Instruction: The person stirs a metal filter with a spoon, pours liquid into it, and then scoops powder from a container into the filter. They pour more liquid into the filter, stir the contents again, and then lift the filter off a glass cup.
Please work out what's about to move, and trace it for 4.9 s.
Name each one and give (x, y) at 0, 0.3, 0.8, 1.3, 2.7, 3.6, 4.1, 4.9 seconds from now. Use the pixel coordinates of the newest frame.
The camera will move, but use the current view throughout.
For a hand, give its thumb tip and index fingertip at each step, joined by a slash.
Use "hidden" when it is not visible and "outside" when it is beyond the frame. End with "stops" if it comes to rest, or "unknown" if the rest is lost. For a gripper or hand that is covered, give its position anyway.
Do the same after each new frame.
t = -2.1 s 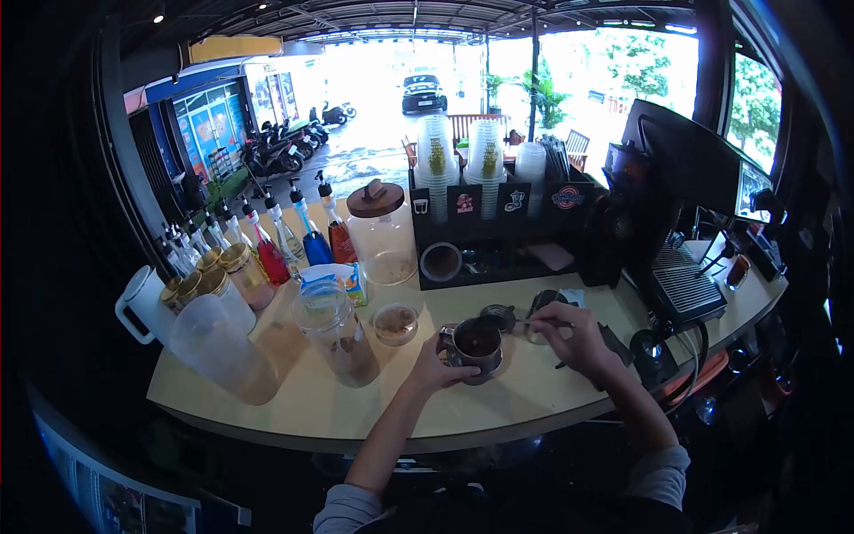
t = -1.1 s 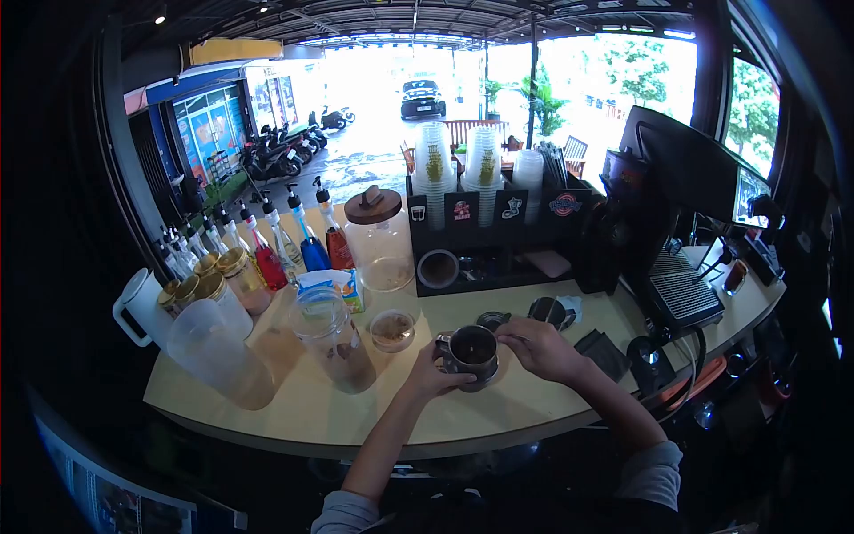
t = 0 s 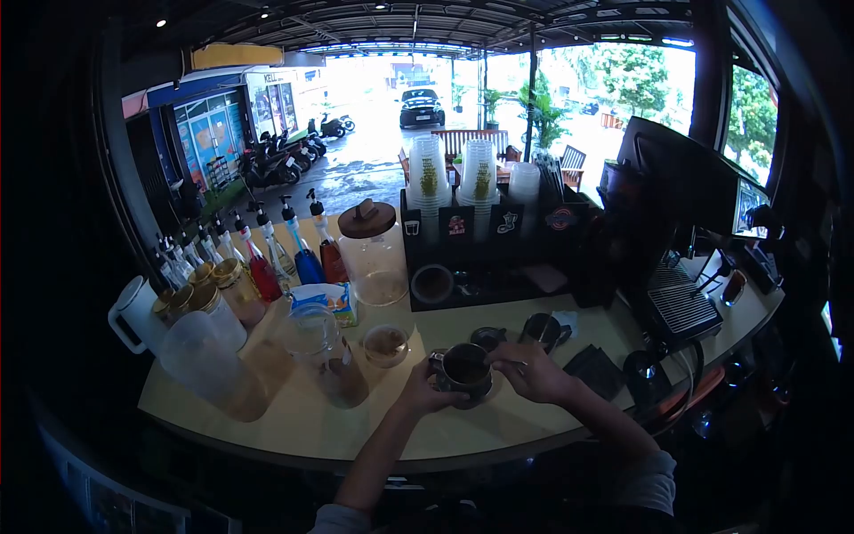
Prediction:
metal spoon: (491, 359) (487, 359) (494, 357) (495, 354) (484, 371) (493, 361) (514, 347) (512, 352)
right hand: (495, 360)/(491, 353) (493, 361)/(489, 355) (494, 360)/(492, 355) (495, 356)/(493, 351) (491, 379)/(490, 370) (502, 379)/(497, 362) (517, 347)/(505, 352) (519, 350)/(507, 353)

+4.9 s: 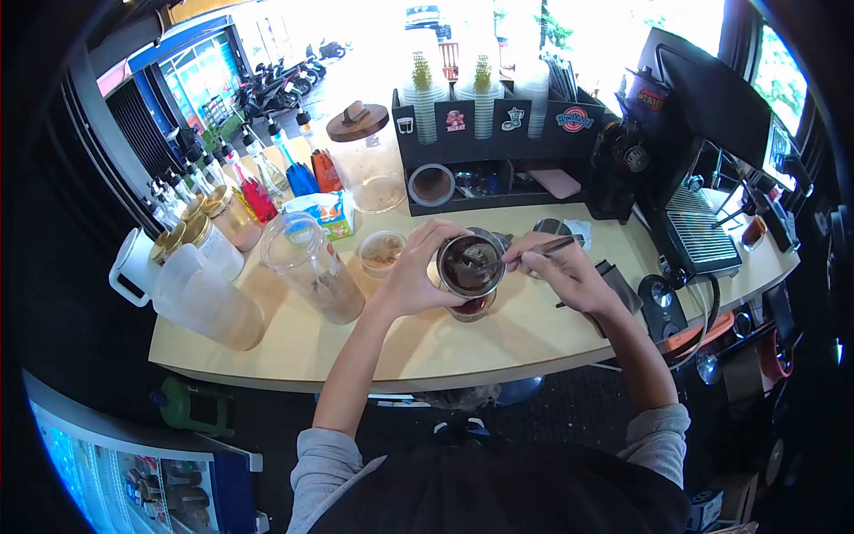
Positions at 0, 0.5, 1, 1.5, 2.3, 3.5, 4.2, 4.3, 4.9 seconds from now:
metal spoon: (515, 256) (513, 257) (509, 253) (509, 246) (507, 233) (498, 244) (498, 241) (505, 233) (508, 240)
right hand: (523, 255)/(509, 258) (520, 247)/(510, 258) (514, 238)/(505, 248) (514, 231)/(503, 241) (508, 221)/(499, 231) (497, 233)/(495, 246) (498, 229)/(495, 237) (503, 221)/(500, 232) (512, 223)/(504, 237)

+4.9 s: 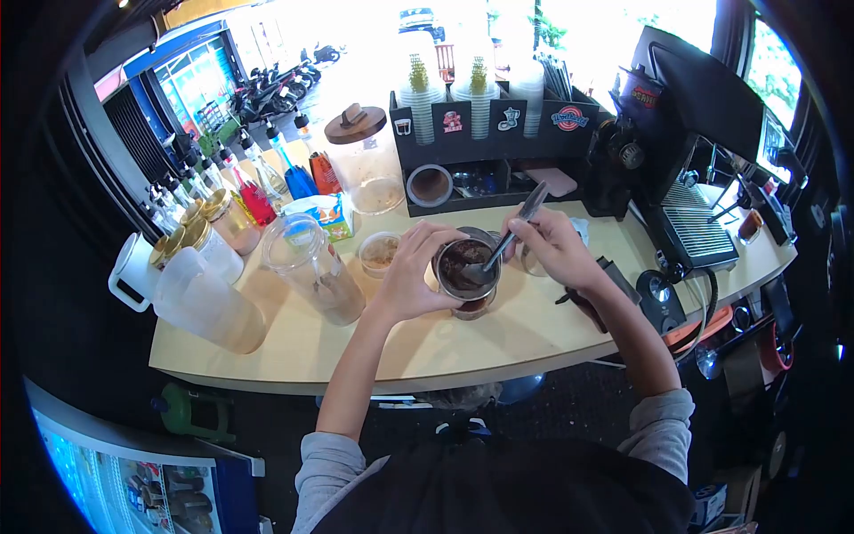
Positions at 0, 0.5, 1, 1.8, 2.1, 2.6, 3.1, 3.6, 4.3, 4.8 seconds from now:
metal spoon: (507, 236) (497, 227) (487, 238) (499, 243) (503, 249) (506, 238) (503, 238) (500, 236) stops
right hand: (511, 220)/(503, 234) (495, 215)/(492, 226) (488, 222)/(487, 236) (501, 227)/(495, 237) (505, 233)/(496, 245) (506, 228)/(495, 240) (497, 238)/(489, 244) stops

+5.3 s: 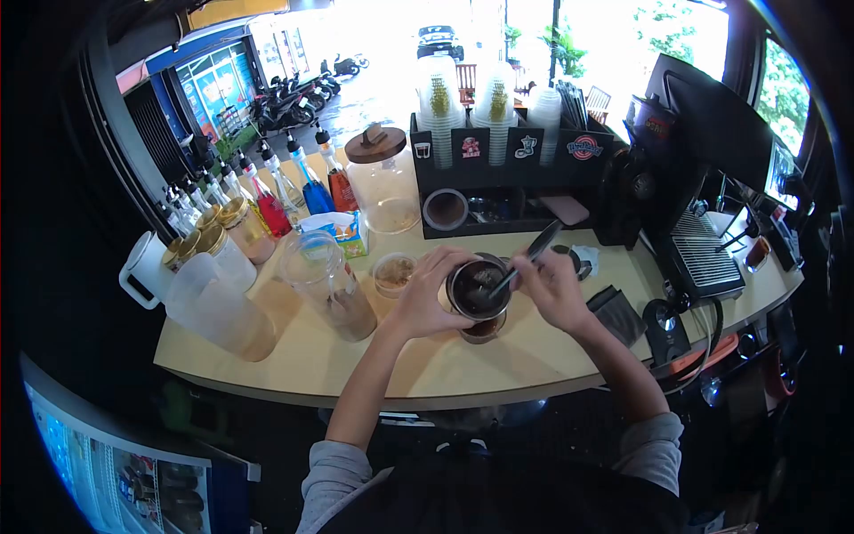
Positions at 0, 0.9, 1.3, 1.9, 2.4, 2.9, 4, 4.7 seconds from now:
left hand: (474, 316)/(474, 258) (474, 319)/(475, 262) (481, 310)/(455, 255) (489, 306)/(452, 260) (489, 311)/(463, 261) (480, 316)/(468, 263) (487, 324)/(475, 272) (495, 319)/(464, 276)
right hand: (515, 256)/(508, 264) (507, 250)/(502, 260) (511, 257)/(505, 264) (518, 250)/(507, 257) (516, 251)/(508, 260) (510, 258)/(505, 264) (517, 261)/(511, 268) (518, 282)/(513, 278)

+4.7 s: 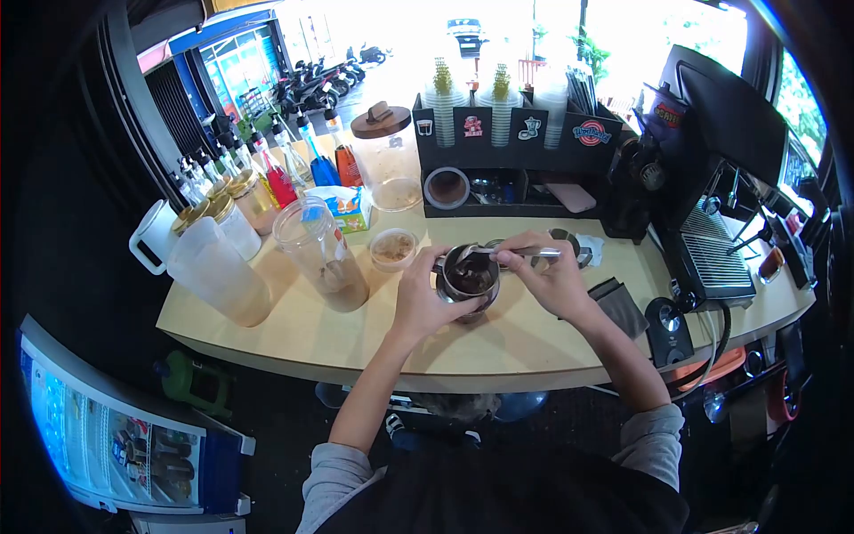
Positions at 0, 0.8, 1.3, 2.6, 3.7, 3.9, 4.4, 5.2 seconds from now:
metal spoon: (504, 250) (487, 262) (442, 244) (429, 235) (430, 238) (431, 238) (417, 238) (418, 239)
small steel pitcher: (564, 244) (564, 244) (553, 262) (490, 232) (481, 237) (482, 237) (487, 227) (481, 223)
left hand: (481, 295)/(451, 248) (468, 263)/(470, 253) (446, 241)/(445, 235) (434, 236)/(436, 227) (436, 238)/(435, 235) (436, 239)/(434, 236) (423, 235)/(423, 232) (422, 237)/(423, 232)
right hand: (502, 254)/(498, 250) (494, 269)/(492, 248) (579, 254)/(575, 260) (501, 211)/(518, 204) (488, 219)/(502, 209) (486, 220)/(501, 212) (495, 211)/(510, 199) (484, 207)/(503, 193)

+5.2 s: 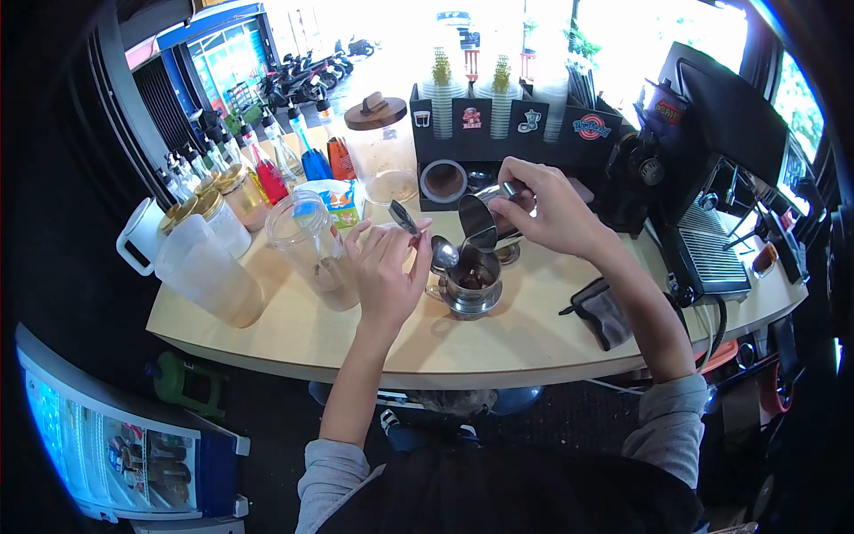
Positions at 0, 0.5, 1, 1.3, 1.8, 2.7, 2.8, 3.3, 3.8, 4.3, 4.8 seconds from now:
metal coffee filter: (472, 279) (472, 279) (472, 279) (472, 279) (472, 279) (472, 279) (472, 279) (472, 279) (472, 273) (473, 263) (465, 251)
metal spoon: (422, 235) (426, 236) (427, 238) (430, 241) (428, 238) (438, 247) (440, 249) (493, 271) (485, 279) (491, 266) (482, 266)
small steel pitcher: (491, 219) (514, 214) (509, 221) (487, 227) (505, 243) (548, 267) (549, 268) (567, 253) stops
left hand: (425, 233)/(427, 228) (429, 233)/(431, 228) (430, 237)/(432, 231) (432, 239)/(430, 240) (433, 236)/(431, 234) (448, 247)/(452, 243) (454, 247)/(455, 244) (490, 268)/(489, 254) (489, 297)/(460, 246) (478, 290)/(467, 232) (479, 275)/(452, 222)
right hand: (492, 202)/(512, 188) (517, 199)/(535, 188) (511, 203)/(529, 191) (494, 207)/(505, 190) (508, 229)/(525, 210) (575, 246)/(576, 255) (575, 251)/(575, 258) (500, 278)/(491, 254) (499, 288)/(495, 273) (519, 282)/(511, 274) (520, 305)/(516, 291)

